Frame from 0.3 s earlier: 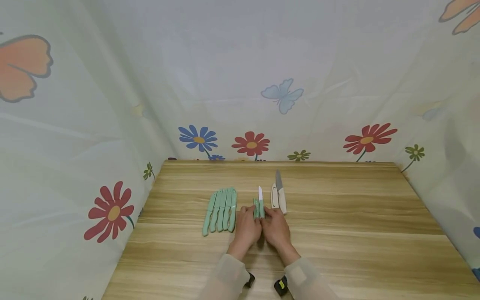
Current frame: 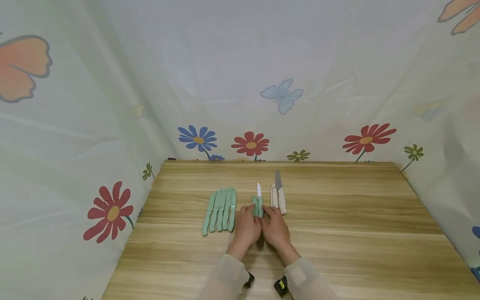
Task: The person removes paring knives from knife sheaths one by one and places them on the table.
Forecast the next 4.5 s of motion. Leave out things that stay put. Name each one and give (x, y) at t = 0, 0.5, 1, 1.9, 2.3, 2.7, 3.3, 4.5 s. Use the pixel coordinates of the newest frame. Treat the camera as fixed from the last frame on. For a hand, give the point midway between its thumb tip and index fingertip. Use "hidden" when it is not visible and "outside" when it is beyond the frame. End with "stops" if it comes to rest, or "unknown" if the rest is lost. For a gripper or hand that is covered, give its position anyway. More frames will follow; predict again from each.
mint green paring knife: (233, 211) (233, 211) (233, 211) (233, 211) (233, 211) (236, 211) (237, 211) (252, 218)
mint green knife sheath: (233, 197) (233, 197) (233, 197) (233, 197) (233, 197) (236, 198) (234, 200) (249, 204)
left hand: (259, 208) (259, 206) (259, 207) (244, 215) (243, 215) (242, 213) (241, 211) (251, 215)
right hand: (265, 209) (265, 208) (265, 209) (247, 218) (245, 219) (246, 220) (248, 221) (259, 221)

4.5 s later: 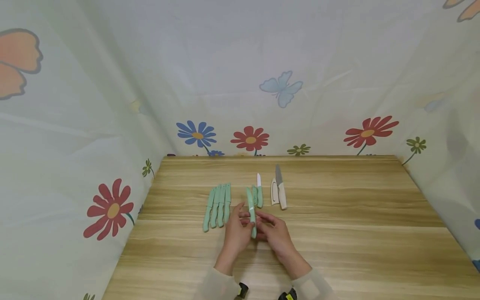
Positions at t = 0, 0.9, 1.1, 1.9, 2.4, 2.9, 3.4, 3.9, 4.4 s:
mint green paring knife: (252, 213) (271, 222) (272, 224) (272, 225) (273, 227) (273, 231) (273, 231) stops
mint green knife sheath: (250, 199) (270, 207) (270, 207) (271, 208) (272, 210) (271, 213) stops
left hand: (252, 211) (273, 222) (274, 224) (275, 226) (275, 225) (273, 210) stops
right hand: (259, 216) (274, 223) (276, 225) (277, 228) (277, 228) (278, 231) (277, 233) stops

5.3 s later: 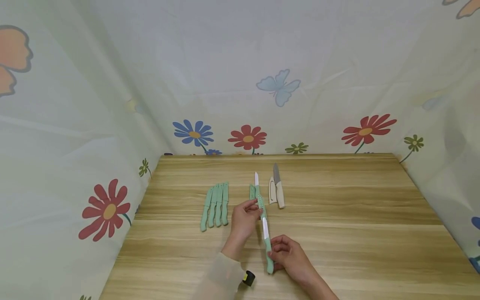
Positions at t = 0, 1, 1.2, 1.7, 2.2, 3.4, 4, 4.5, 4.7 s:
mint green paring knife: (267, 242) (273, 239) (275, 237) (280, 231) (283, 226) (289, 221) (296, 221) (301, 215) (300, 213)
mint green knife sheath: (262, 208) (264, 212) (267, 214) (271, 219) (276, 223) (284, 229) (290, 224) (295, 219) (295, 217)
left hand: (263, 203) (267, 208) (269, 209) (274, 215) (279, 219) (287, 225) (290, 223) (295, 226) (296, 223)
right hand: (271, 245) (276, 240) (278, 238) (284, 232) (288, 227) (293, 222) (299, 225) (305, 219) (305, 216)

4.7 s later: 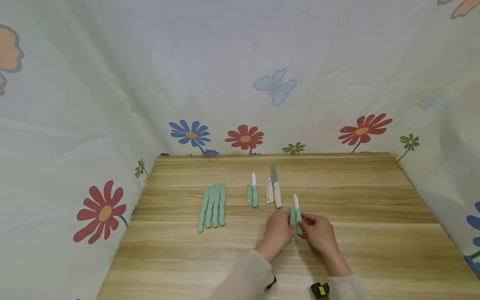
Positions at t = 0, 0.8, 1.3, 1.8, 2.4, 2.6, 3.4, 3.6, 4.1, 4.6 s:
mint green paring knife: (298, 213) (302, 205) (303, 199) (304, 195) (304, 187) stops
mint green knife sheath: (293, 217) (297, 206) (298, 201) (298, 195) (298, 189) stops
left hand: (294, 223) (300, 214) (302, 206) (306, 204) (306, 199) (306, 198) (296, 212) (285, 214) (258, 217) (235, 217)
right hand: (302, 216) (306, 207) (308, 202) (310, 198) (311, 193) (311, 194) (295, 207) (285, 211) (260, 216) (241, 215)

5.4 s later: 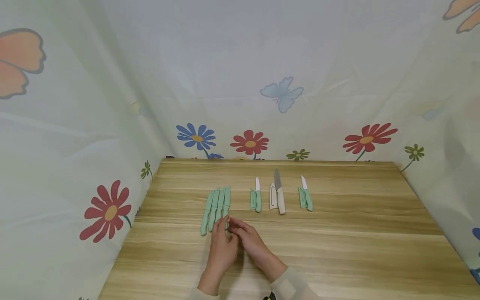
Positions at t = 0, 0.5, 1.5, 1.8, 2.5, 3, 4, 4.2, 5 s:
mint green paring knife: (226, 209) (232, 214) (243, 230) (252, 233) (268, 238) (274, 238) (273, 241) stops
mint green knife sheath: (227, 197) (233, 201) (243, 216) (252, 215) (268, 220) (274, 220) (272, 222) stops
left hand: (235, 222) (236, 221) (246, 232) (255, 236) (271, 241) (277, 243) (274, 224) (273, 222) (271, 219)
right hand: (236, 221) (241, 223) (253, 233) (258, 235) (272, 240) (279, 241) (277, 243) (276, 244) (273, 246)

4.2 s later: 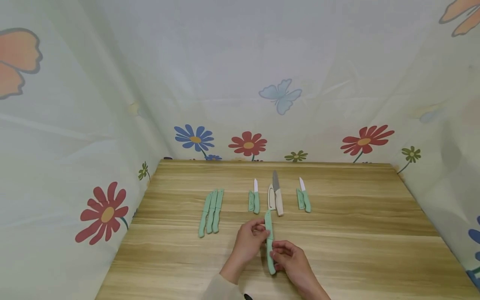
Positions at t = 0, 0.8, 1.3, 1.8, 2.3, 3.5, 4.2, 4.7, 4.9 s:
mint green paring knife: (269, 243) (267, 244) (268, 245) (266, 247) (265, 250) (265, 254) (264, 257) (266, 254) (267, 253)
mint green knife sheath: (269, 224) (267, 226) (266, 225) (265, 226) (263, 225) (259, 221) (252, 220) (257, 228) (259, 230)
left hand: (271, 223) (269, 221) (269, 222) (268, 223) (266, 220) (261, 216) (254, 216) (259, 223) (261, 226)
right hand: (274, 245) (271, 247) (271, 249) (270, 251) (269, 255) (269, 259) (268, 261) (269, 257) (270, 256)

